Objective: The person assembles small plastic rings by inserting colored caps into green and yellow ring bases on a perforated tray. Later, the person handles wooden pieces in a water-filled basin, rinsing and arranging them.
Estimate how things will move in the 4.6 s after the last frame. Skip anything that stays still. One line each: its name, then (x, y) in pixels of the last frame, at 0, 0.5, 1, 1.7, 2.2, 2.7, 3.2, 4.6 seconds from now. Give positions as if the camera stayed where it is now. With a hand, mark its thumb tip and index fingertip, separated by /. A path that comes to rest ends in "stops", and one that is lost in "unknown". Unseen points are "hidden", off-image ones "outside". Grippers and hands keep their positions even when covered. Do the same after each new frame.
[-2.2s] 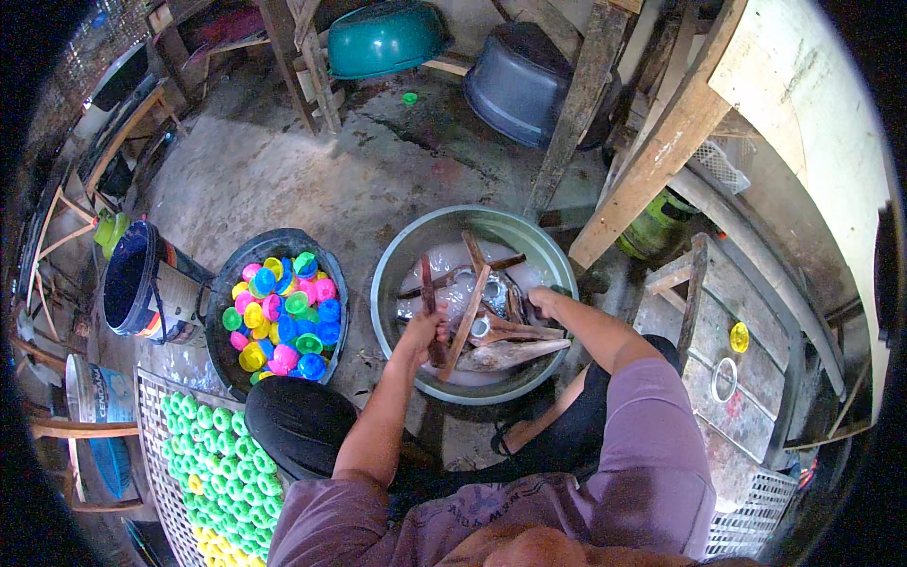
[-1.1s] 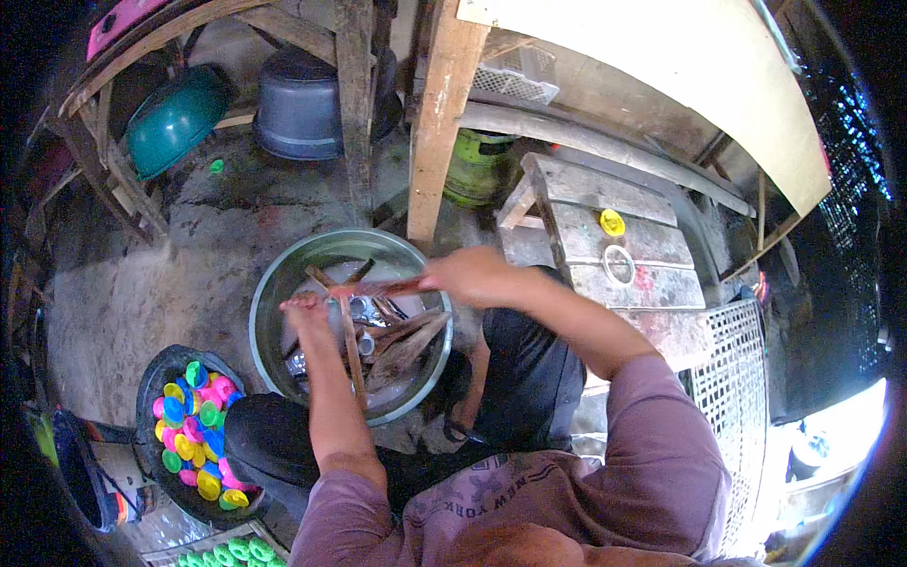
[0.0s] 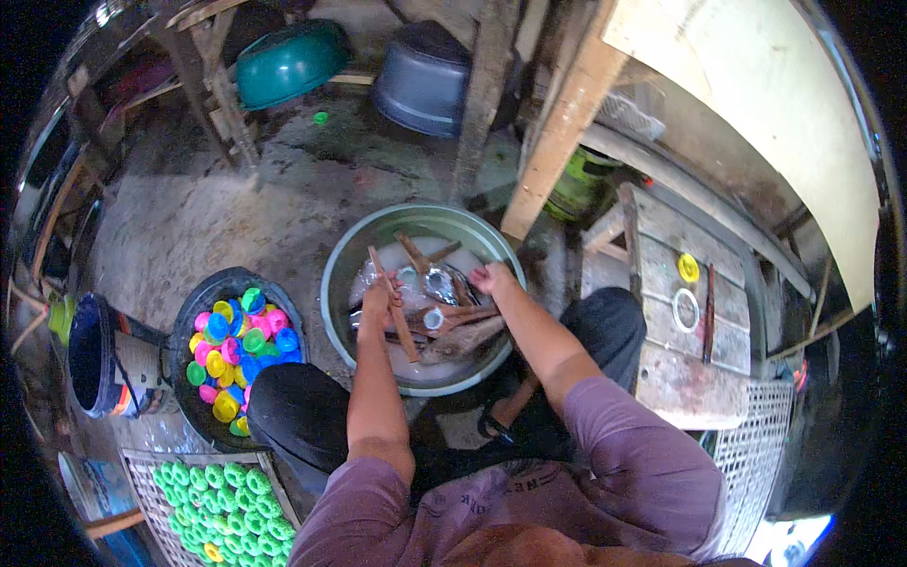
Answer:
light wooden stick: (394, 303) (393, 307) (415, 244) (448, 260) (414, 263) (414, 247) (464, 257) (698, 302)
left hand: (382, 272)/(393, 273) (382, 285)/(398, 284) (413, 257)/(429, 251) (433, 282)/(432, 277) (415, 294)/(404, 280) (413, 283)/(402, 277) (442, 286)/(429, 283) (395, 304)/(384, 293)
right hand: (488, 259)/(482, 261) (477, 244)/(468, 239) (393, 233)/(395, 214) (475, 183)/(476, 179) (479, 251)/(472, 256) (389, 261)/(400, 266) (502, 212)/(529, 221) (457, 313)/(456, 300)

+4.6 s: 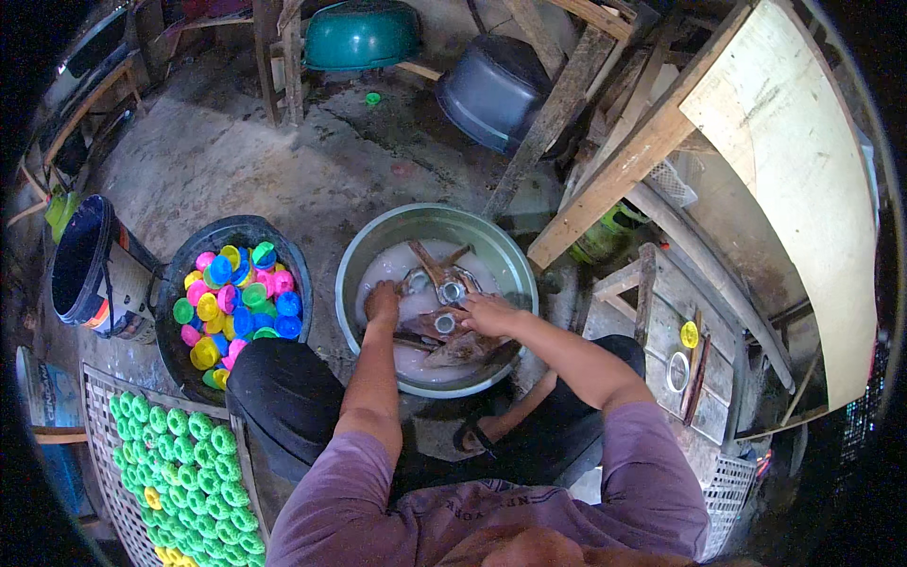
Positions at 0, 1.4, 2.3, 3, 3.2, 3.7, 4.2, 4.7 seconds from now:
pale wooden propeller with black mark: (461, 352) (435, 297) (507, 179) (439, 354) (448, 356) stops
dark wooden propeller with white pipe: hidden (403, 334) (410, 319) (382, 260) (405, 309) (400, 315) (411, 319) (434, 327)
left hand: (403, 298)/(394, 285) (381, 308)/(362, 284) (398, 311)/(392, 308) (385, 277)/(383, 262) (390, 334)/(385, 314) (383, 327)/(380, 318) (397, 300)/(396, 302) (408, 243)/(405, 240)
right hand: (465, 323)/(465, 310) (450, 315)/(446, 271) (514, 227)/(505, 251) (446, 340)/(456, 338) (431, 287)/(422, 294) (433, 307)/(427, 309) (407, 307)/(409, 310) (443, 276)/(438, 274)

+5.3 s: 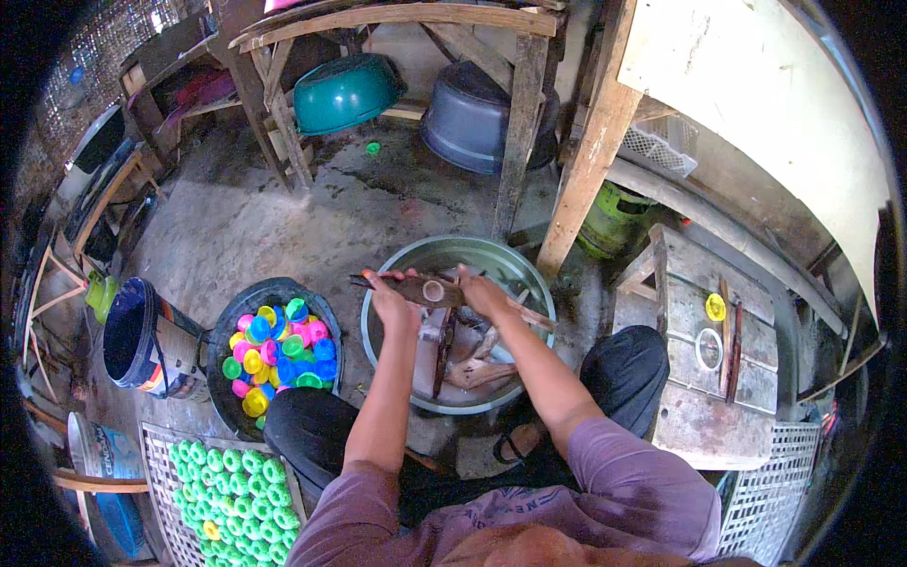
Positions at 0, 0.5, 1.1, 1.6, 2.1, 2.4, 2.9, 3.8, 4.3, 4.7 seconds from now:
brown wooden propeller with red tube: (432, 291) (430, 307) (443, 282) (435, 286) (467, 288) (467, 301) (463, 304) (423, 275) (427, 259) (436, 254)
left hand: (366, 272)/(391, 275) (369, 262)/(392, 271) (389, 276)/(416, 268) (431, 270)/(439, 268) (458, 265)/(459, 263) (457, 263)/(454, 261) (456, 271)/(456, 255) (408, 252)/(419, 246) (417, 244)/(432, 233) (417, 243)/(433, 230)
right hand: (450, 276)/(453, 274) (447, 319)/(447, 312) (456, 309)/(454, 304) (468, 298)/(457, 276) (469, 329)/(472, 319) (462, 333)/(462, 330) (472, 321)/(466, 309) (462, 295)/(452, 289) (461, 290)/(460, 286) (470, 285)/(467, 284)

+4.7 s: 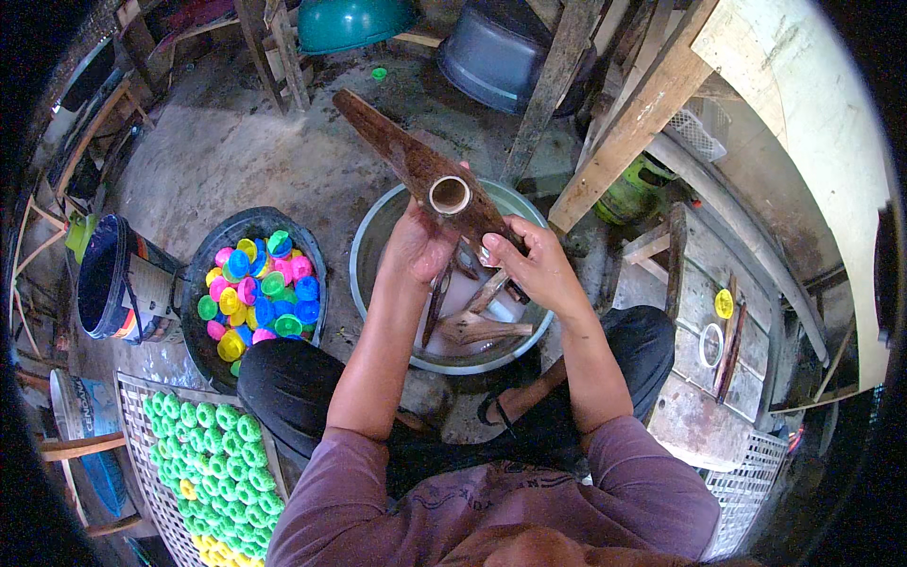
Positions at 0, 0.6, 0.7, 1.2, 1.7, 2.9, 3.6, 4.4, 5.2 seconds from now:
brown wooden propeller with red tube: (449, 196) (442, 201) (441, 199) (441, 197) (449, 196) (425, 204) (408, 273) (440, 254) (713, 274)
left hand: (426, 180)/(447, 167) (424, 183)/(444, 170) (422, 182)/(442, 172) (422, 186)/(439, 175) (411, 179)/(433, 173) (375, 180)/(402, 170) (392, 233)/(403, 243) (427, 244)/(436, 244) (410, 284)/(409, 266)
right hand: (487, 238)/(481, 235) (484, 246)/(484, 234) (484, 245)/(483, 237) (481, 241)/(479, 235) (489, 241)/(485, 241) (481, 235)/(473, 214) (463, 268)/(459, 271) (457, 280)/(447, 241) (712, 276)/(728, 265)

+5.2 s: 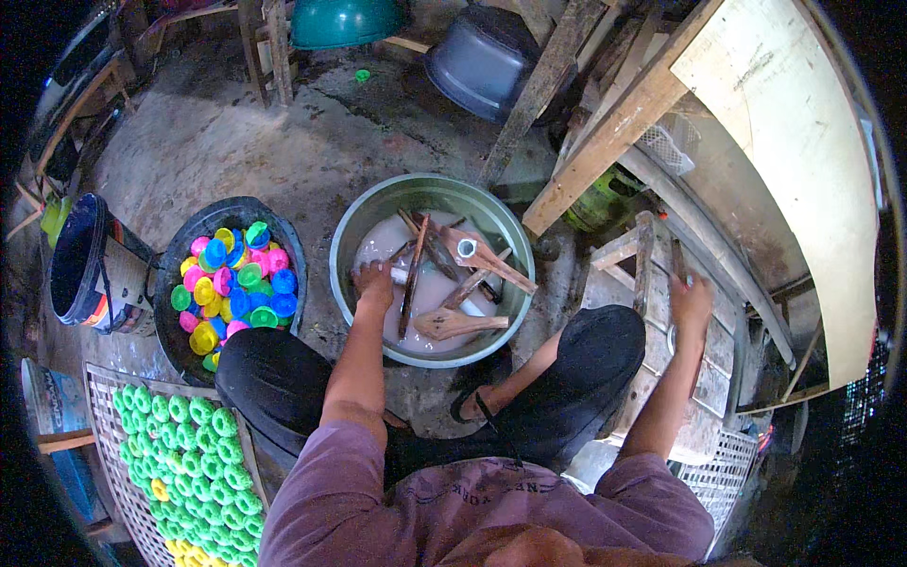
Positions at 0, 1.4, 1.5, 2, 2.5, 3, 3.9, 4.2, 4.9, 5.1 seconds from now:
dark reddish wooden stick: (699, 352) (699, 352) (699, 352) (680, 276) (495, 261) (521, 226) (485, 291) (451, 301) hidden hidden
dark wooden propeller with white pipe: (414, 276) (414, 276) (449, 271) (398, 256) (438, 285) (438, 285) (432, 288) (398, 266) (392, 256) (393, 254)
brown wooden propeller with red tube: (679, 276) (678, 299) stops
tan wooden propeller with pipe hub: (466, 249) (466, 249) (466, 249) (466, 249) (466, 249) (477, 228) (463, 248) stops
left hand: (384, 282)/(383, 265) (416, 269)/(395, 264) (409, 261)/(386, 253) (377, 261)/(356, 270) (405, 264)/(395, 256) (433, 219)/(420, 206) (422, 279)/(397, 271) (382, 253)/(386, 256) (377, 254)/(367, 270) (373, 254)/(360, 269)
right hand: (679, 278)/(693, 268) (715, 329)/(717, 337) (699, 356)/(707, 364) (686, 315)/(681, 304) (522, 278)/(512, 267) (551, 244)/(543, 233) (513, 290)/(508, 288) (482, 304)/(480, 305) (417, 289)/(416, 278) (413, 294)/(411, 289)

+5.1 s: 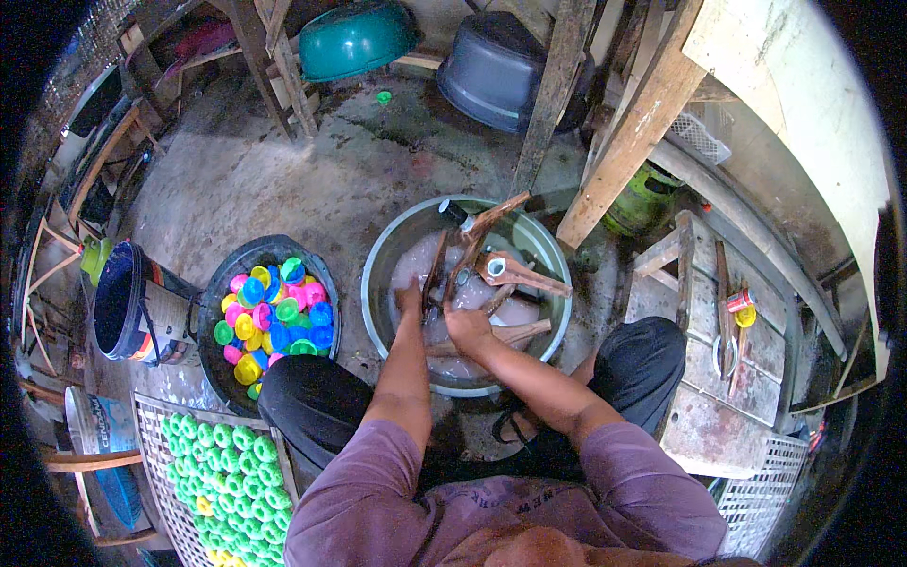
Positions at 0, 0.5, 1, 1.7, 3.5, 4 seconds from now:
dark wooden propeller with white pipe: (432, 276) (433, 272) (431, 284) (431, 282) (438, 270) (412, 261)
left hand: (413, 276)/(402, 292) (413, 270)/(413, 283) (421, 274)/(424, 281) (416, 276)/(424, 285) (427, 275)/(405, 278) (399, 247)/(418, 236)
right hand: (451, 318)/(449, 312) (461, 307)/(453, 296) (467, 303)/(458, 294) (460, 307)/(451, 303) (479, 274)/(467, 276) (412, 261)/(409, 237)

